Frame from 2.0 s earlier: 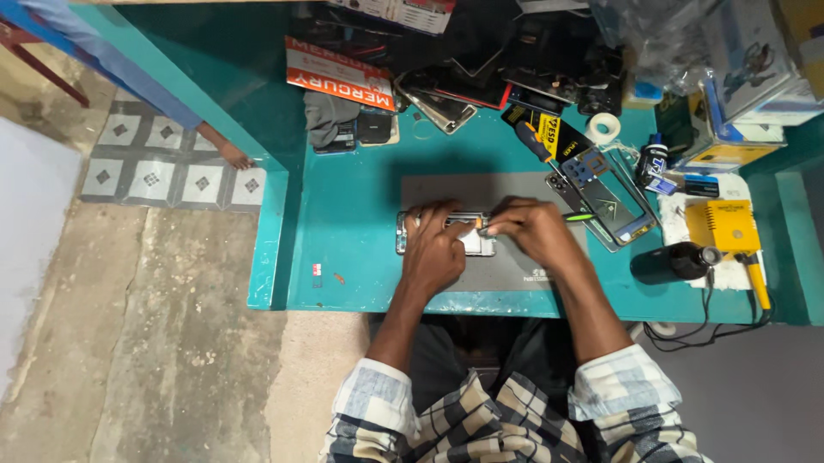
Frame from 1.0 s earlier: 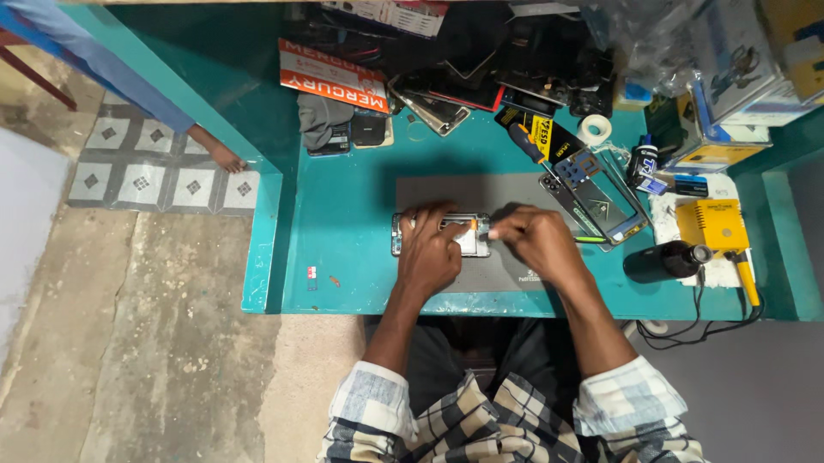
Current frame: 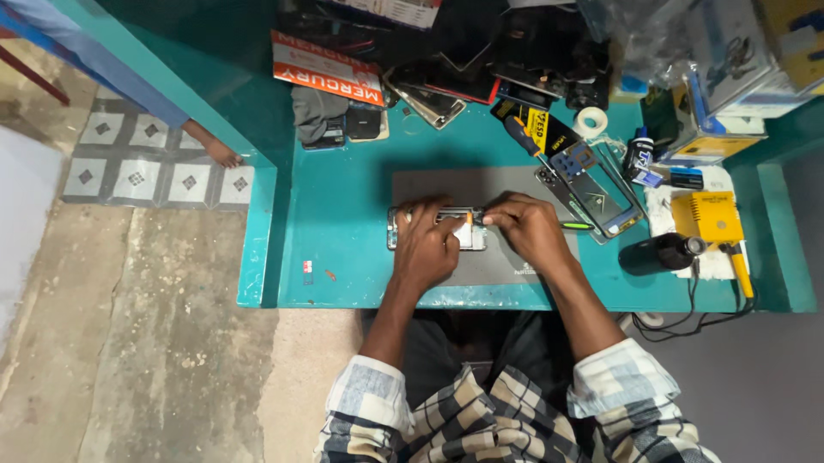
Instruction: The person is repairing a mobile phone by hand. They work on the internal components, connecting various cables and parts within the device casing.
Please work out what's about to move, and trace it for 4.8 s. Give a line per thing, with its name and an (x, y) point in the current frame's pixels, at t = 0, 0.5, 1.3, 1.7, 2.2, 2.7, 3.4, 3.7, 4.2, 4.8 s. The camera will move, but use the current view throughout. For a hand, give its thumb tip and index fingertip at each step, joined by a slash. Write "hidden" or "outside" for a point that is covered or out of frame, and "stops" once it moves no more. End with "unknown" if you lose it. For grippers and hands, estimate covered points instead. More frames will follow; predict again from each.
right hand: (487, 218)/(487, 212) (520, 207)/(517, 189) (509, 241)/(479, 227) (506, 248)/(479, 228) (486, 245)/(478, 229) (487, 246)/(477, 226) (477, 244)/(474, 235) (477, 243)/(473, 232) stops

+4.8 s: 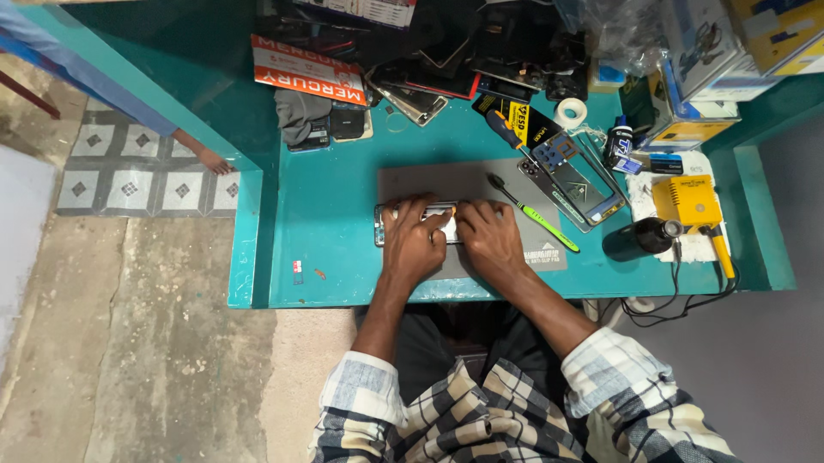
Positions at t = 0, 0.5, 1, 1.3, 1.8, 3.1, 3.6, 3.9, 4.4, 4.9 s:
opened smartphone: (425, 224) (426, 224) (424, 224) (425, 224) (424, 224) (440, 210) (459, 191) (446, 216) (455, 231) (460, 235)
left hand: (436, 231)/(448, 212) (436, 231)/(448, 213) (435, 231)/(447, 214) (436, 232)/(448, 214) (435, 231)/(447, 214) (396, 215)/(377, 186) (419, 220)/(397, 201) (436, 221)/(436, 202) (448, 231)/(453, 219) (454, 236)/(458, 221)
right hand: (462, 233)/(460, 223) (464, 238)/(462, 227) (478, 234)/(463, 225) (474, 237)/(462, 226) (475, 238)/(462, 230) (453, 241)/(499, 175) (473, 226)/(501, 171) (461, 260)/(486, 205) (468, 238)/(464, 231) (469, 228)/(465, 226)

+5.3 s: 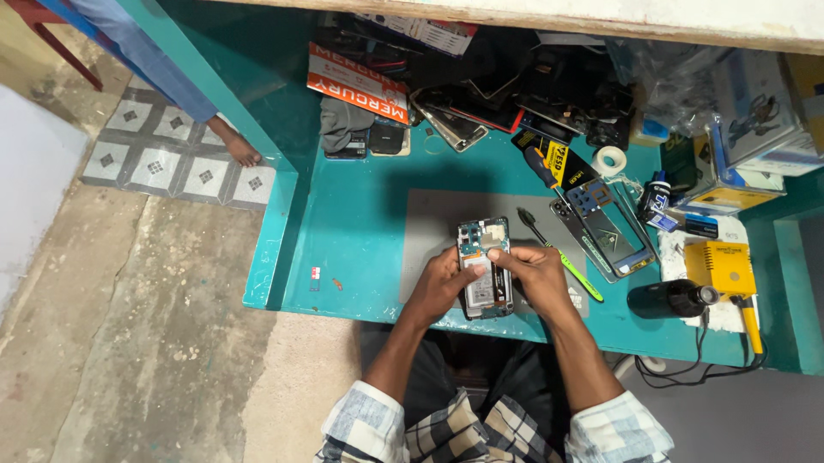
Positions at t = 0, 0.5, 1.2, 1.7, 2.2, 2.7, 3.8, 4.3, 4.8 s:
opened smartphone: (485, 268) (478, 264) (479, 265) (476, 269) (476, 265) (475, 263) (463, 245) (489, 265) (481, 266)
left hand: (482, 267)/(484, 254) (473, 262)/(478, 248) (487, 282)/(478, 250) (491, 277)/(478, 253) (489, 275)/(478, 250) (489, 272)/(477, 246) (477, 253)/(467, 230) (444, 251)/(432, 225) (462, 301)/(455, 235)
right hand: (495, 256)/(492, 264) (488, 291)/(480, 257) (489, 258)/(488, 269) (489, 260)/(481, 253) (490, 255)/(482, 256) (489, 247)/(482, 249) (457, 302)/(494, 233) (510, 308)/(508, 243) (501, 304)/(488, 246)

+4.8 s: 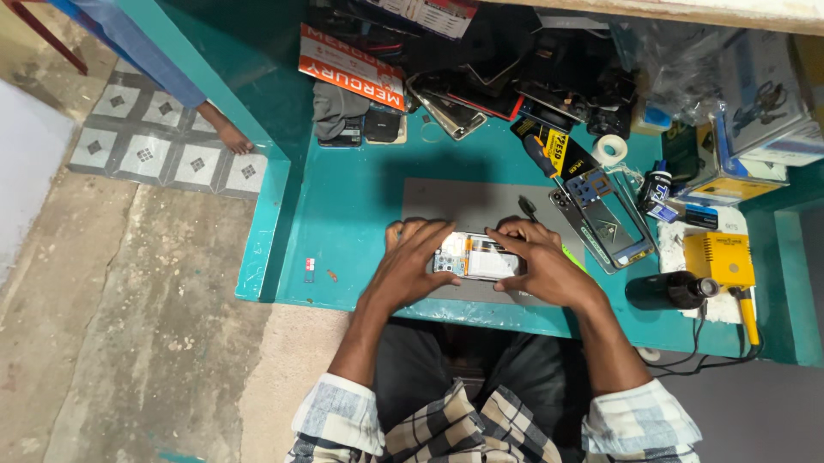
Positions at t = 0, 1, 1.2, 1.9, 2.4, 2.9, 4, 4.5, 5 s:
left hand: (459, 291)/(453, 224) (457, 285)/(452, 234) (458, 284)/(453, 233) (460, 281)/(451, 240) stops
right hand: (499, 294)/(486, 236) (476, 238)/(466, 234) (476, 237)/(465, 234) (471, 227)/(462, 229) (463, 223)/(458, 229) (462, 223)/(460, 232) (459, 221)/(458, 229) (462, 230)/(461, 232) (469, 237)/(466, 228)

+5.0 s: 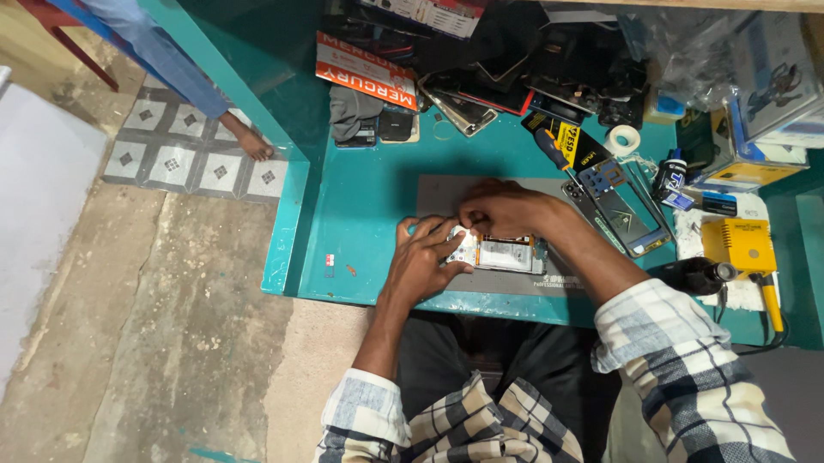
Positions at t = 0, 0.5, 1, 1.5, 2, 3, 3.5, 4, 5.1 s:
green and black toothbrush: (571, 239) (571, 239) (571, 239) (571, 239) (571, 239) (569, 243) (537, 253) (532, 254) (526, 244)
right hand: (479, 235)/(475, 226) (473, 229)/(474, 227) (476, 229)/(476, 225) (485, 217)/(481, 210) (469, 229)/(470, 223) (555, 244)/(558, 231) (521, 257)/(520, 232) (520, 260)/(511, 245) (512, 248)/(502, 236)

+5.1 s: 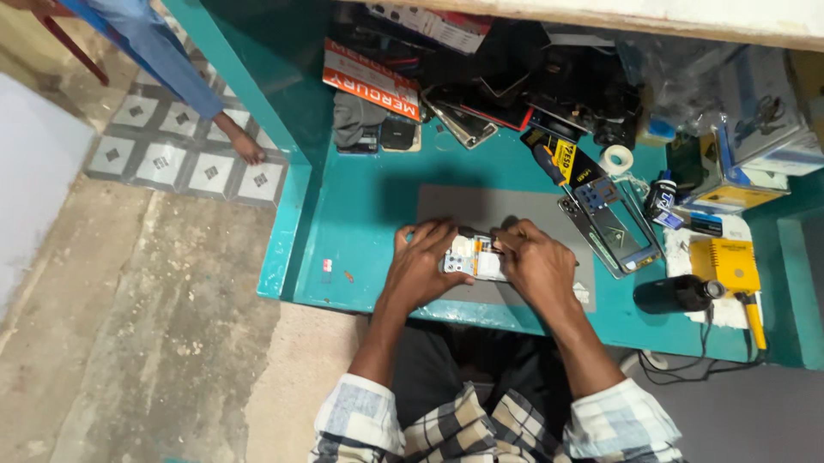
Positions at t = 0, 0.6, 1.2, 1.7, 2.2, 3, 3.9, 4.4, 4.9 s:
green and black toothbrush: (523, 250) (518, 250) (515, 239) (515, 232) (510, 220) (506, 215) (498, 210) (495, 211) (491, 212)
right hand: (509, 253)/(499, 241) (510, 251)/(500, 244) (503, 239)/(494, 231) (505, 236)/(492, 227) (464, 235)/(484, 229) (465, 230)/(486, 221) (461, 231)/(478, 219) (458, 229)/(475, 220) (455, 236)/(472, 225)

